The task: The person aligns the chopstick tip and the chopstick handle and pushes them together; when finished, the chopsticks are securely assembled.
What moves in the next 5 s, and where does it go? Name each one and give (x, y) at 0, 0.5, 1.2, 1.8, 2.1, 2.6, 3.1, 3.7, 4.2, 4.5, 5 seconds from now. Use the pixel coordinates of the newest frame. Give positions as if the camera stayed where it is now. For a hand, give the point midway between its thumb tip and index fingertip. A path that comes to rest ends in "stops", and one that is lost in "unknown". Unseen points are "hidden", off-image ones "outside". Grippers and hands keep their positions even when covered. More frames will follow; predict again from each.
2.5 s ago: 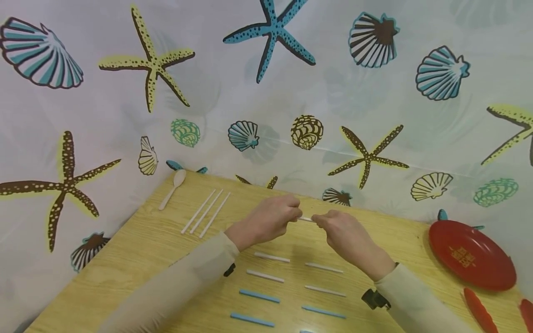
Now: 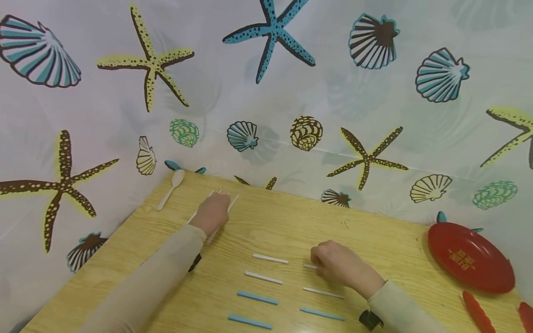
white chopstick handle: (271, 259) (271, 259) (271, 259) (274, 258) (273, 256) (275, 248) (275, 242) (282, 223) (288, 218) stops
white chopstick tip: (315, 267) (315, 267) (315, 267) (315, 267) (317, 267) (318, 261) (318, 249) (324, 228) (317, 224) stops
left hand: (216, 207) (214, 204) (237, 215) (260, 249) (260, 249) (260, 240) (263, 237) (270, 219) (276, 215) stops
right hand: (299, 257) (299, 256) (299, 257) (299, 256) (299, 256) (299, 249) (300, 240) (303, 223) (297, 220) stops

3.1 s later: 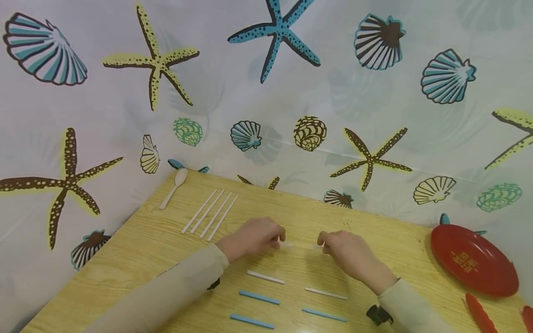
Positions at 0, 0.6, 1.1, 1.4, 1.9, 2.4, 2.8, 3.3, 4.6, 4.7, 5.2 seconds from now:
white chopstick handle: (278, 242) (285, 223) (291, 218) (292, 219) (293, 220) (294, 223) (297, 225) (297, 226) (272, 226) (264, 224) (238, 231)
white chopstick tip: (323, 249) (330, 229) (322, 225) (321, 225) (321, 225) (320, 228) (319, 230) (317, 230) (299, 223) (288, 218) (252, 208)
left hand: (266, 237) (273, 219) (279, 215) (280, 216) (280, 216) (281, 218) (281, 219) (280, 220) (260, 223) (253, 221) (232, 215)
right hand: (303, 240) (306, 223) (301, 220) (301, 221) (301, 221) (301, 223) (300, 224) (299, 226) (294, 235) (294, 243) (301, 274)

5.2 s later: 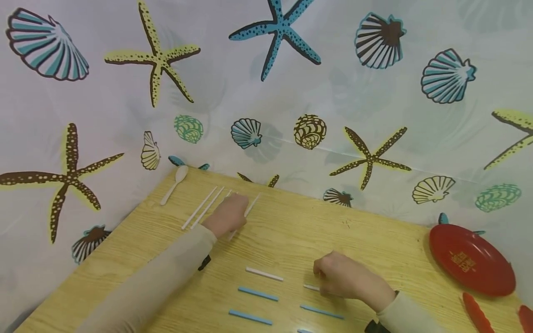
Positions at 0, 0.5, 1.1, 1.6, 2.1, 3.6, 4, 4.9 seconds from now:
white chopstick handle: (265, 274) (265, 274) (265, 274) (265, 274) (269, 275) (283, 229) (289, 229) (289, 229)
white chopstick tip: (316, 289) (316, 289) (316, 289) (316, 289) (321, 282) (322, 237) (320, 232) (316, 232)
left hand: (231, 212) (226, 212) (226, 213) (238, 216) (263, 263) (273, 226) stops
right hand: (299, 271) (302, 272) (301, 272) (300, 272) (300, 272) (299, 233) (296, 227) (296, 228)

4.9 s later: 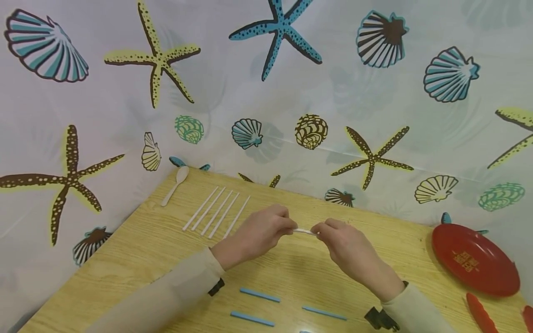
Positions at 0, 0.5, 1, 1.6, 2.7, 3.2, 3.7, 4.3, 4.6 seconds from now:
white chopstick handle: (291, 229) (292, 231) (291, 234) (290, 242) (247, 240) (243, 236) (242, 235) stops
white chopstick tip: (318, 234) (314, 235) (311, 237) (309, 238) (264, 212) (258, 210) (255, 209) stops
left hand: (278, 224) (276, 225) (272, 227) (276, 236) (243, 218) (239, 216) (237, 215) (249, 225) (258, 266)
right hand: (297, 229) (295, 229) (292, 231) (293, 233) (293, 285) (301, 293) stops

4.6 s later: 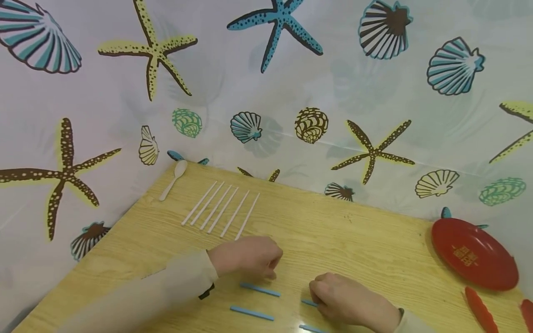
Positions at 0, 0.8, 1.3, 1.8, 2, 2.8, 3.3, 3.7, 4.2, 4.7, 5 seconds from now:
blue chopstick handle: (260, 290) (262, 288) (268, 267) (277, 241) (281, 234) (287, 227) (288, 224) (290, 225) (292, 228) stops
blue chopstick tip: (314, 304) (313, 306) (316, 292) (323, 257) (322, 246) (317, 234) (317, 234) (314, 232) stops
left hand: (257, 261) (254, 277) (258, 257) (268, 236) (270, 230) (275, 223) (277, 221) (277, 222) (277, 223) (275, 223) (277, 227)
right hand: (299, 290) (298, 288) (298, 277) (301, 248) (299, 237) (297, 228) stops

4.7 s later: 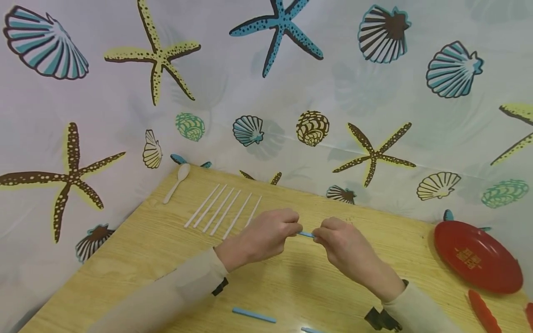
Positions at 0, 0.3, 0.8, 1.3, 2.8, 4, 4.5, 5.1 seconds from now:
blue chopstick handle: (296, 232) (294, 234) (293, 241) (271, 247) (256, 236) stops
blue chopstick tip: (316, 237) (314, 235) (310, 236) (295, 217) (266, 210) stops
left hand: (277, 225) (279, 229) (280, 234) (267, 225) (249, 211) (253, 299) (248, 302) (246, 303)
right hand: (296, 231) (296, 231) (293, 232) (288, 263) (296, 312) stops

